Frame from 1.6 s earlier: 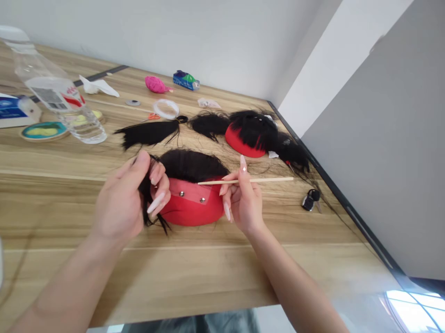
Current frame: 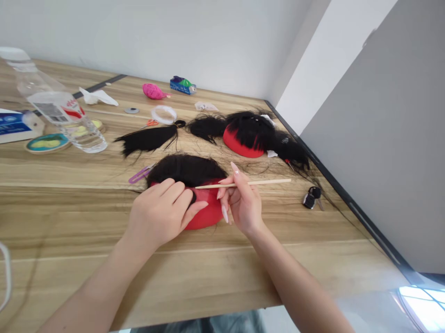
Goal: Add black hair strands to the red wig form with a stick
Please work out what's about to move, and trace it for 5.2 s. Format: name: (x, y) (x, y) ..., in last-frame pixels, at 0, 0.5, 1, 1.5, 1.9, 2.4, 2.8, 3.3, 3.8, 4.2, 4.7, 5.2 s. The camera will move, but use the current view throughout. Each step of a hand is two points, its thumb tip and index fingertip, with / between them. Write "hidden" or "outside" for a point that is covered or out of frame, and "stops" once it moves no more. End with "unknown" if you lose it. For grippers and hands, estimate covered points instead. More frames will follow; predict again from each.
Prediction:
thin wooden stick: (243, 184) (247, 184) (245, 181) (246, 179) (246, 178) (250, 175) (228, 142) (219, 145) (226, 150) (231, 154) stops
small lock of black hair: (192, 196) (197, 192) (194, 195) (204, 220) (201, 220) (206, 217) (207, 219) (207, 221) (207, 225) (207, 225) (206, 220) (207, 221)
left hand: (200, 199)/(184, 209) (201, 195)/(188, 208) (198, 201)/(186, 210) (210, 221)/(197, 231) (204, 223)/(201, 235) (208, 219)/(203, 229) (210, 220)/(205, 230) (211, 222)/(205, 232) (210, 227)/(205, 239) (211, 224)/(206, 237) (208, 221)/(205, 234) (208, 222)/(206, 235)
right hand: (235, 171)/(224, 186) (238, 171)/(227, 185) (242, 169)/(228, 185) (236, 178)/(230, 183) (236, 178)/(230, 182) (232, 176)/(222, 182) (205, 156)/(208, 173) (207, 144)/(208, 165) (218, 143)/(212, 167) (224, 141)/(215, 170) (215, 143)/(211, 173) (217, 140)/(213, 173)

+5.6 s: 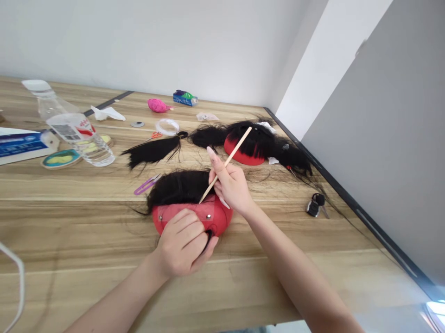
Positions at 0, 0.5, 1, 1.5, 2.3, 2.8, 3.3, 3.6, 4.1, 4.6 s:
thin wooden stick: (225, 165) (218, 165) (219, 163) (216, 163) (224, 167) stops
small lock of black hair: (209, 236) (201, 228) (203, 229) (203, 229) (207, 240) (208, 242) (206, 239) stops
left hand: (211, 235)/(209, 247) (203, 228)/(201, 241) (204, 230)/(202, 241) (204, 229)/(202, 241) (209, 237)/(202, 252) (211, 240)/(201, 256) (209, 237)/(202, 254) stops
right hand: (211, 156)/(212, 183) (204, 169)/(205, 184) (203, 164)/(206, 181) (200, 167)/(205, 183) (213, 162)/(211, 181) (214, 164)/(210, 186) (214, 169)/(209, 194) (213, 159)/(205, 186) (215, 155)/(205, 185) (216, 156)/(209, 184)

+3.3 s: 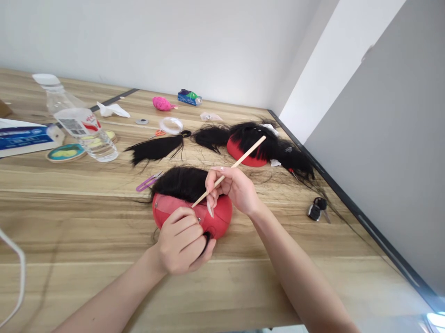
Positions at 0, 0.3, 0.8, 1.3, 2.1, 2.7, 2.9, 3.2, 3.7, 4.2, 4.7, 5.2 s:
small lock of black hair: (207, 238) (207, 238) (208, 237) (209, 235) (212, 236) (215, 235) stops
left hand: (210, 236)/(202, 252) (210, 236)/(203, 252) (210, 235)/(202, 251) (212, 234)/(203, 249) (215, 233)/(205, 248) (218, 232)/(208, 245) stops
right hand: (217, 168)/(212, 193) (217, 158)/(208, 185) (219, 154)/(208, 184) (220, 155)/(212, 184) (219, 156)/(212, 182) (216, 158)/(213, 182) stops

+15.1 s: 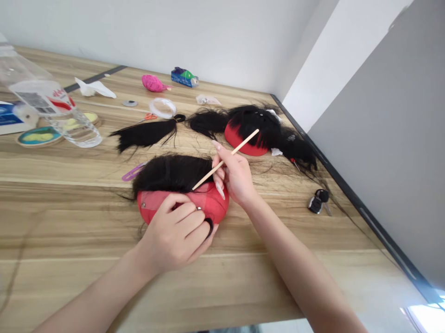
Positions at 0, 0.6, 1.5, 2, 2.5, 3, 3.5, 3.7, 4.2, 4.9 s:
thin wooden stick: (225, 159) (226, 159) (227, 160) (228, 160) (230, 158) (238, 155) (270, 149) (260, 199) (213, 259) (197, 247)
small lock of black hair: (210, 225) (205, 228) (195, 232) (193, 231) (191, 226) (192, 224) (176, 212) (167, 217) (168, 219) (169, 221)
left hand: (212, 221)/(203, 235) (207, 227)/(198, 243) (199, 230)/(193, 248) (197, 231)/(193, 244) (195, 223)/(189, 241) (195, 222)/(191, 240) (179, 218)/(179, 229) (170, 227)/(173, 230) (172, 229)/(187, 220) (178, 225)/(184, 206)
right hand: (217, 142)/(215, 169) (217, 143)/(215, 168) (222, 143)/(217, 167) (223, 142)/(217, 168) (231, 136)/(224, 162) (239, 135)/(231, 157) (242, 127)/(230, 133) (205, 203)/(178, 182) (190, 244)/(128, 239) (190, 247)/(132, 227)

